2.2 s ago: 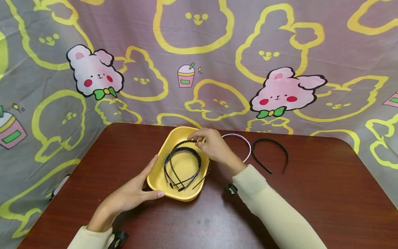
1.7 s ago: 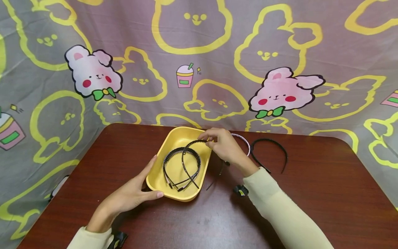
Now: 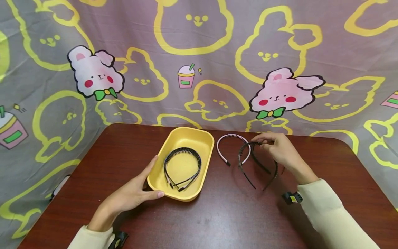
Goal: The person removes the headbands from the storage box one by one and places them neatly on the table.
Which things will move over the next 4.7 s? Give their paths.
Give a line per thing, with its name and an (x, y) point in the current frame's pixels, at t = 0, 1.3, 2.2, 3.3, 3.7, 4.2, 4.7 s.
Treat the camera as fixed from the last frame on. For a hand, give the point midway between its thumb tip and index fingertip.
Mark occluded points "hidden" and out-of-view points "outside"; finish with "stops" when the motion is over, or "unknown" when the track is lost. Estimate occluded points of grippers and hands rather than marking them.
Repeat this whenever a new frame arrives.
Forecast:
black toothed headband: (258, 165) (292, 164) (302, 160) (309, 160) stops
right hand: (258, 143) (293, 143) (304, 141) (311, 142) (309, 142) stops

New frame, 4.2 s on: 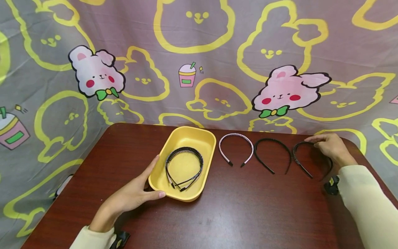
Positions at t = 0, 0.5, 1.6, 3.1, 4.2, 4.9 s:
right hand: (313, 142) (312, 143) (311, 142) (295, 138) (252, 141) (227, 142)

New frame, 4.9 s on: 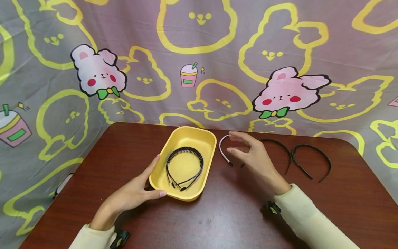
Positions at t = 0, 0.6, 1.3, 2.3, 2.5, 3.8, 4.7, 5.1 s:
right hand: (228, 142) (209, 140) (199, 138) (186, 141) (186, 143) (188, 148) stops

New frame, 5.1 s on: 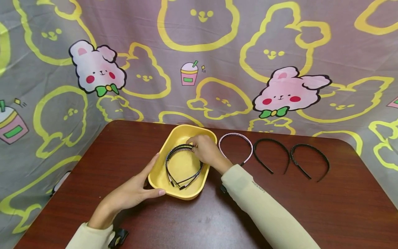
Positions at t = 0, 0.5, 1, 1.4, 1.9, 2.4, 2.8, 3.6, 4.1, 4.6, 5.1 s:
black headband with blue rhinestones: (184, 165) (184, 164) (184, 163) (186, 160) (190, 162) (202, 164) (211, 167) (224, 175) (231, 180) (237, 185) (239, 189)
right hand: (190, 147) (188, 145) (189, 143) (191, 140) (195, 140) (205, 141) (213, 144) (225, 152) (231, 157) (238, 162) (237, 167)

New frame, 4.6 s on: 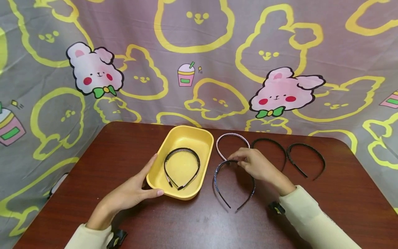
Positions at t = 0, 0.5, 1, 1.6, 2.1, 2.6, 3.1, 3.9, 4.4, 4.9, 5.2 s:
right hand: (235, 161) (234, 166) (235, 166) (234, 167) (235, 167) (235, 167) (234, 162) (226, 154) (217, 150) (205, 148) (198, 148)

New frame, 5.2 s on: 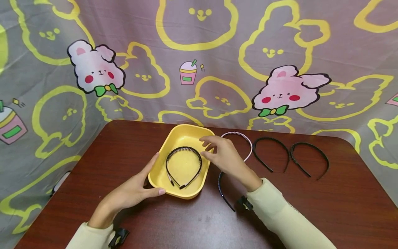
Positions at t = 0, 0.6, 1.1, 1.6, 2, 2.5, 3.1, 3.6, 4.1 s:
right hand: (200, 147) (194, 146) (190, 145) (188, 143) (186, 144) (185, 145) (187, 147) stops

